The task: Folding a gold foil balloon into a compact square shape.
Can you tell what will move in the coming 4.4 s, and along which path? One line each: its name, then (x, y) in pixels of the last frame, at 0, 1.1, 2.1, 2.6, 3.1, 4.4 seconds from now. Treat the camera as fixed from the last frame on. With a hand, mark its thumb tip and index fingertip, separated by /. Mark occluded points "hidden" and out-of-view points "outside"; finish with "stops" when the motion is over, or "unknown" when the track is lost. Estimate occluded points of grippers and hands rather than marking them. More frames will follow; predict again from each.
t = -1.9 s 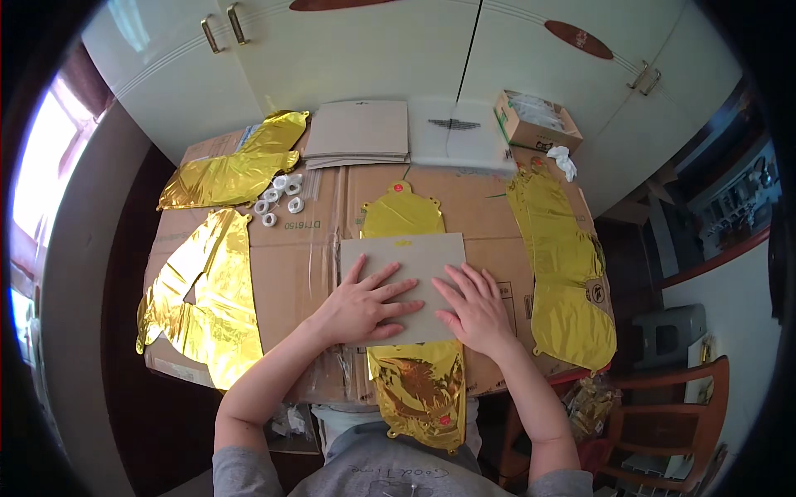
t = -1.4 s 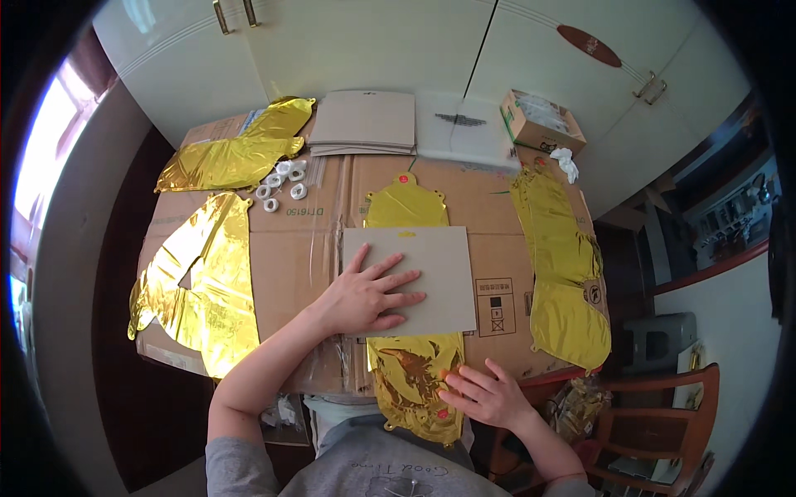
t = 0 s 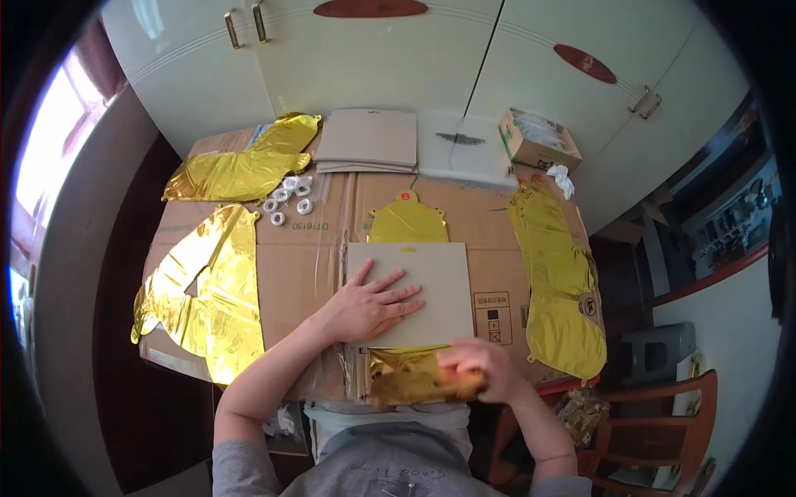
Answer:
gold foil balloon: (413, 360) (411, 358) (405, 287) (405, 283) (409, 280) (408, 289)
left hand: (395, 319)/(419, 301) (400, 318)/(421, 301) (400, 393)/(402, 360) (439, 398)/(430, 345) (441, 400)/(436, 343) (446, 408)/(445, 348)
right hand: (454, 368)/(458, 360) (453, 376)/(456, 369) (434, 280)/(437, 267) (436, 277)/(442, 267) (429, 256)/(440, 227) (440, 303)/(449, 240)

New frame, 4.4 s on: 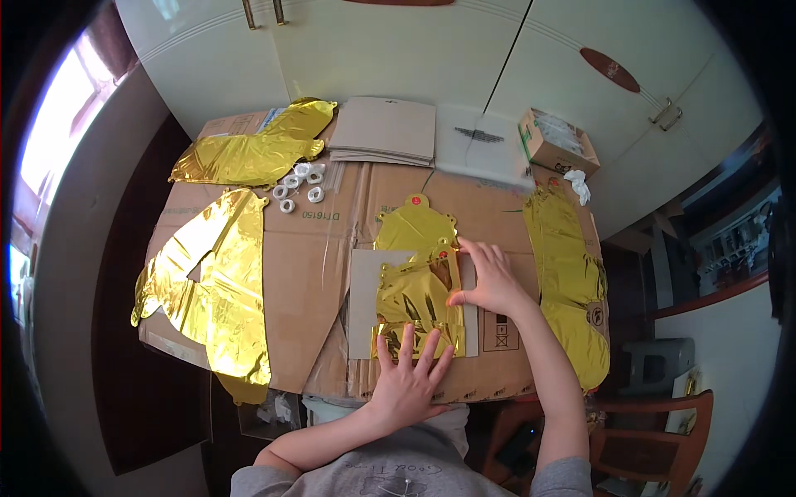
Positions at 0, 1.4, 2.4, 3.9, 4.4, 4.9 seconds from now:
grey cardboard sheet: (413, 304) (413, 304) (413, 304) (412, 297) (525, 240) (529, 256)
left hand: (446, 410)/(450, 349) (447, 408)/(443, 364) unknown
right hand: (448, 302)/(462, 239) (382, 377)/(372, 359) (391, 276)/(378, 243) (463, 251)/(456, 251) (576, 220)/(573, 212) (511, 279)/(508, 257)

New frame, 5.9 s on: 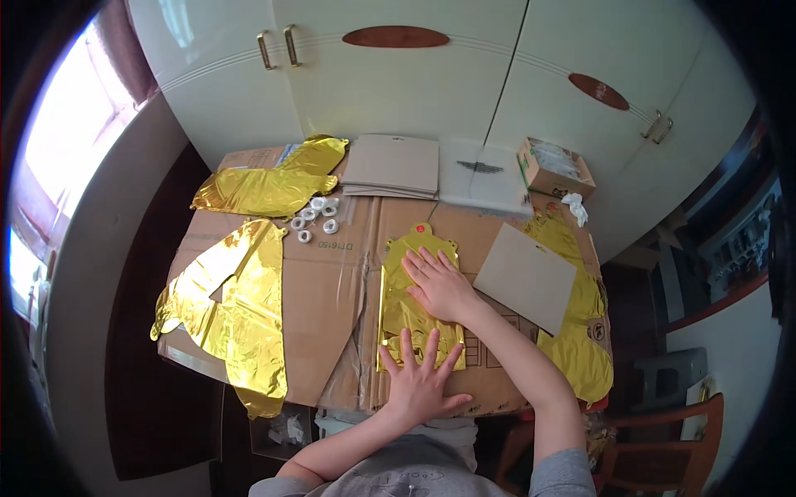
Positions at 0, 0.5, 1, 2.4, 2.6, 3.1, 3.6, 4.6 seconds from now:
gold foil balloon: (419, 308) (417, 335) (419, 333) (422, 325) (423, 324) (425, 308) (425, 308) (423, 291)
grey cardboard sheet: (526, 278) (526, 278) (526, 278) (524, 269) (527, 267) (437, 408) (425, 384) (417, 367)
left hand: (469, 397)/(459, 346) (460, 429)/(456, 379) (449, 423)/(450, 370) (448, 422)/(447, 370) (448, 419)/(446, 368) (363, 392)/(346, 354) (389, 402)/(391, 370) (414, 394)/(422, 364)
right hand: (410, 290)/(409, 258) (413, 323)/(407, 290) (419, 301)/(414, 279) (522, 314)/(512, 275) (525, 302)/(516, 278) (446, 456)/(437, 439) (421, 435)/(412, 414) (449, 287)/(463, 261)

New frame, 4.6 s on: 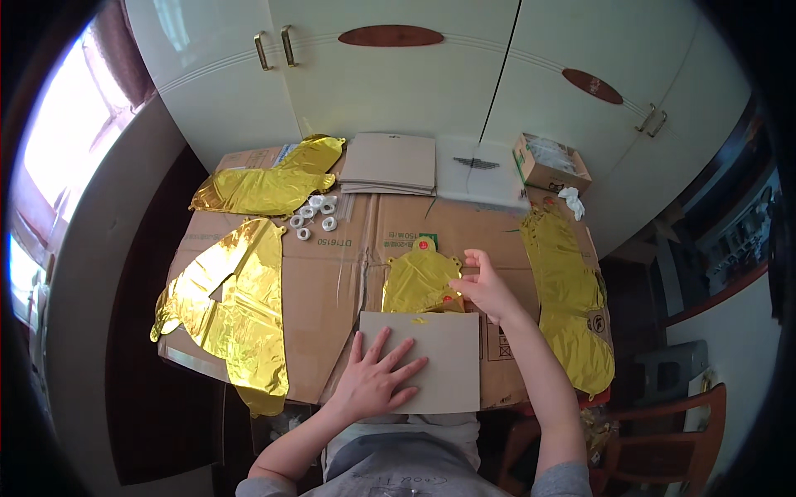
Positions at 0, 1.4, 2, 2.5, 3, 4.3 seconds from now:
gold foil balloon: (423, 286) (419, 287) (417, 349) (419, 349) (420, 349) (426, 357)
left hand: (416, 390)/(423, 359) (420, 402)/(426, 364) (417, 401)/(418, 368) (417, 401)/(419, 366) (414, 397)/(415, 367) (417, 359)/(424, 317)
right hand: (449, 282)/(462, 256) (444, 307)/(448, 299) (445, 348)/(438, 338) (450, 355)/(440, 349) (451, 359)/(440, 351) (432, 349)/(438, 317)

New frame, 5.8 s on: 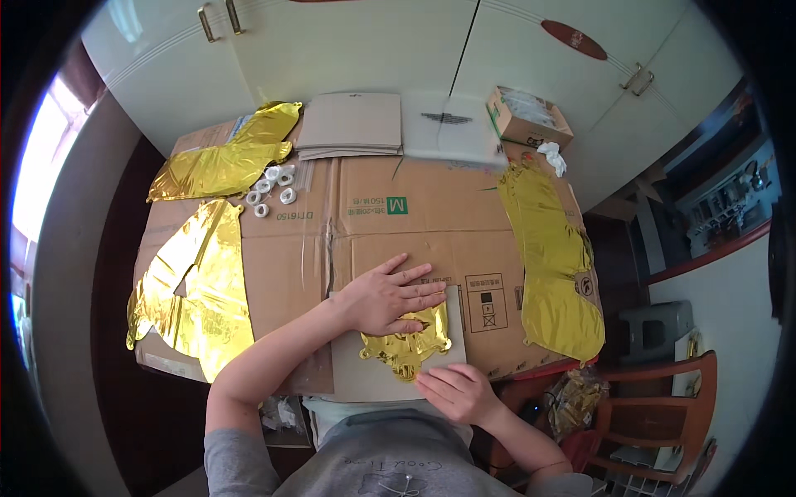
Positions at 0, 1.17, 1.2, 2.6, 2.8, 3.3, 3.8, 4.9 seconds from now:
gold foil balloon: (408, 343) (406, 340) (406, 340) (397, 342) (397, 342) (397, 347) (399, 353) (361, 319)
grey cardboard sheet: (400, 348) (512, 282) (512, 282) (512, 282) (512, 282) (512, 282) (512, 282) (465, 301)
left hand: (420, 330)/(443, 294) (410, 355)/(443, 324) (409, 355)/(444, 324) (413, 325)/(445, 309) (414, 323)/(446, 310) (418, 335)/(443, 311) (392, 399)/(408, 356) (328, 317)/(335, 304)
right hand: (430, 392)/(422, 383) (507, 345)/(498, 332) (492, 350)/(482, 337) (415, 341)/(415, 333) (415, 349)/(412, 344) (400, 385)/(405, 354) (415, 392)/(405, 380) (432, 370)/(441, 330)

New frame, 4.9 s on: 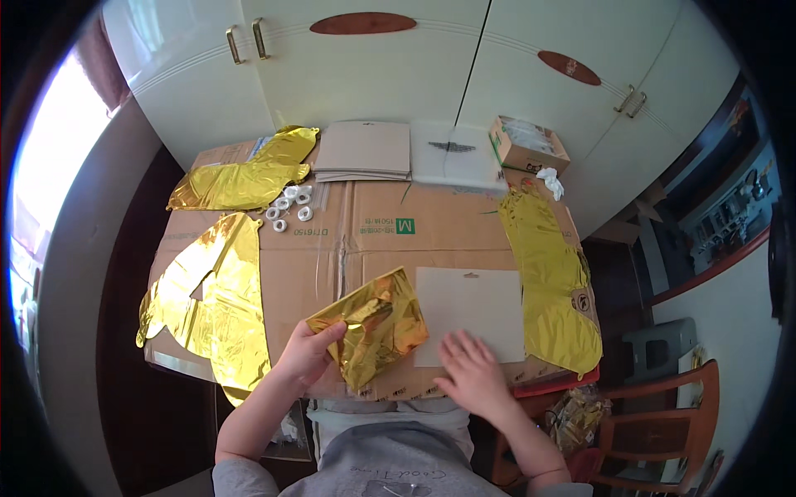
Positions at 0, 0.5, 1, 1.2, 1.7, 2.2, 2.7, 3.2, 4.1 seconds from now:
gold foil balloon: (371, 328) (354, 340) (379, 341) (389, 342) (391, 349) (394, 361) (390, 373) (389, 388) (388, 391)
grey cardboard sheet: (469, 316) (440, 341) (409, 331) (408, 331) (406, 338) (404, 353) (401, 366) (397, 378) (394, 381)
left hand: (341, 324)/(347, 313) (325, 351)/(331, 339) (362, 365)/(359, 349) (377, 370)/(373, 352) (347, 398)/(365, 398) (368, 405)/(374, 414) (365, 406)/(372, 410) (348, 392)/(360, 392) (350, 390)/(345, 396)
right hand: (436, 381)/(446, 342) (455, 355)/(450, 325) (424, 351)/(432, 317) (402, 350)/(403, 314) (408, 350)/(405, 316) (415, 358)/(413, 323) (409, 372)/(407, 337) (407, 385)/(401, 350) (405, 391)/(402, 355)

